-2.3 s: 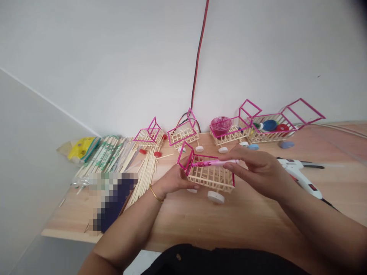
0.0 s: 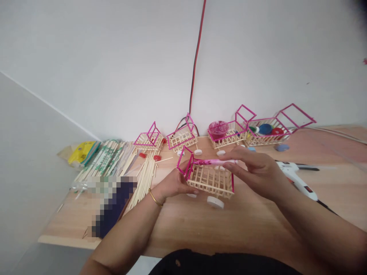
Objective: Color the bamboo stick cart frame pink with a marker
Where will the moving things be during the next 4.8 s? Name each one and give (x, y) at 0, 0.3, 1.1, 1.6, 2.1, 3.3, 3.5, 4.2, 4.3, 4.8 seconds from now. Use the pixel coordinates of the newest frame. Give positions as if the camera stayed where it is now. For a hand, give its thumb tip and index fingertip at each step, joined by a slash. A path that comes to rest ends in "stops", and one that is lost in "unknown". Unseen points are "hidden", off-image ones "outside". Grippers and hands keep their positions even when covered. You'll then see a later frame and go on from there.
pink and white marker: (214, 162) (219, 160) (216, 162) (218, 164) (216, 177) (219, 174) (234, 165) (246, 169) (256, 158) (225, 122)
left hand: (202, 198)/(203, 160) (201, 198)/(202, 162) (200, 201)/(203, 162) (202, 199)/(205, 166) (204, 201)/(207, 166) (200, 202)/(207, 167) (195, 196)/(202, 161) (185, 199)/(184, 161) (194, 207)/(182, 158) (207, 200)/(190, 155)
right hand: (225, 164)/(218, 160) (228, 163)/(220, 158) (227, 165)/(219, 161) (228, 168)/(221, 162) (227, 178)/(217, 173) (228, 172)/(222, 172) (245, 157)/(239, 157) (265, 168)/(259, 173) (278, 156)/(271, 160) (225, 120)/(223, 120)

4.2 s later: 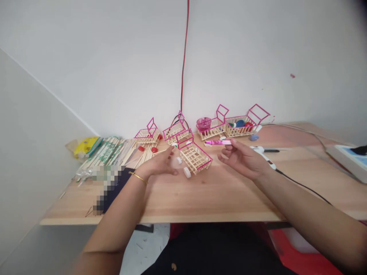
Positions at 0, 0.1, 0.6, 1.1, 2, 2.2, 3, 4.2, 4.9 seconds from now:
pink and white marker: (220, 142) (225, 133) (207, 116) (208, 116) (196, 139) (198, 145) (198, 139) (200, 138) (202, 142)
left hand: (178, 175)/(177, 148) (185, 180)/(175, 145) (196, 174)/(181, 142) (199, 179)/(179, 143) (201, 172)/(189, 146) (201, 172)/(189, 146) stops
right hand: (230, 137)/(229, 145) (236, 128)/(235, 134) (207, 114)/(206, 115) (212, 110)/(210, 112) (199, 137)/(197, 138) (202, 141)/(200, 142) (201, 136)/(199, 138) (204, 135)/(201, 137) (205, 140)/(201, 140)

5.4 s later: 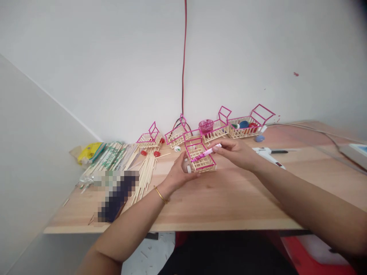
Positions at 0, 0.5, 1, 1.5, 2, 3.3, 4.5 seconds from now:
pink and white marker: (208, 151) (205, 147) (209, 153) (208, 152) (203, 143) (204, 142) (189, 136)
right hand: (212, 147)/(208, 149) (208, 142)/(205, 145) (211, 149)/(209, 150) (212, 147)/(209, 149) (207, 139)/(205, 141) (206, 137)/(203, 139) (188, 136)/(188, 138)

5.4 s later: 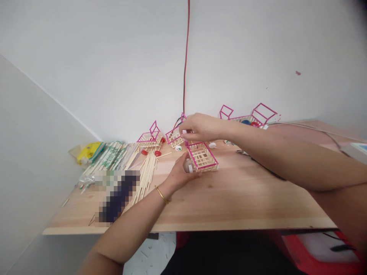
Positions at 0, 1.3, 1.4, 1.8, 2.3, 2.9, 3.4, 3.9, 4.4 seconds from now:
pink and white marker: (185, 136) (194, 147) (193, 145) (193, 148) (200, 153) (205, 153) (206, 152) (208, 149) (206, 135)
right hand: (184, 136)/(185, 139) (193, 145)/(193, 150) (192, 144)/(192, 148) (193, 145)/(191, 150) (199, 151)/(197, 156) (203, 151)/(201, 155) (206, 149)/(203, 153) (206, 147)/(203, 152) (208, 132)/(205, 136)

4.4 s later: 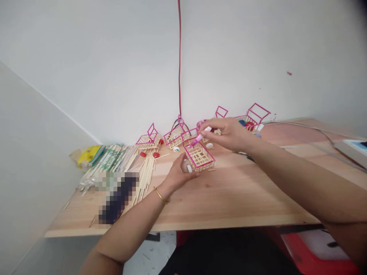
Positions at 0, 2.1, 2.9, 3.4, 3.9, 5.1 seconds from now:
bamboo stick cart with pink frame and white wheels: (198, 156) (196, 155) (197, 156) (191, 154) (189, 155) (195, 183)
pink and white marker: (200, 137) (216, 131) (220, 126) (223, 121) (223, 124) (210, 149)
left hand: (200, 175)/(191, 152) (202, 174)/(184, 143) (197, 176)/(185, 143) (182, 162)/(174, 143) (192, 172)/(175, 148) (181, 169)/(190, 160)
right hand: (202, 134)/(200, 137) (221, 128)/(217, 128) (232, 121)/(228, 123) (232, 122)/(232, 122) (233, 123)/(233, 123) (214, 147)/(210, 147)

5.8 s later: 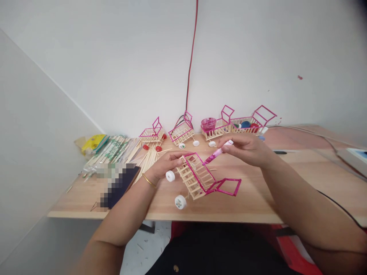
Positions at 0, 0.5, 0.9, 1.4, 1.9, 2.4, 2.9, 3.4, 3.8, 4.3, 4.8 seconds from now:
pink and white marker: (218, 152) (213, 146) (218, 151) (218, 148) (222, 155) (218, 153) (226, 164) (215, 146) stops
right hand: (220, 149)/(218, 150) (217, 142)/(214, 144) (220, 146)/(218, 149) (220, 142)/(218, 145) (224, 151)/(222, 153) (221, 148)/(218, 152) (226, 159)/(225, 162) (219, 142)/(215, 143) stops

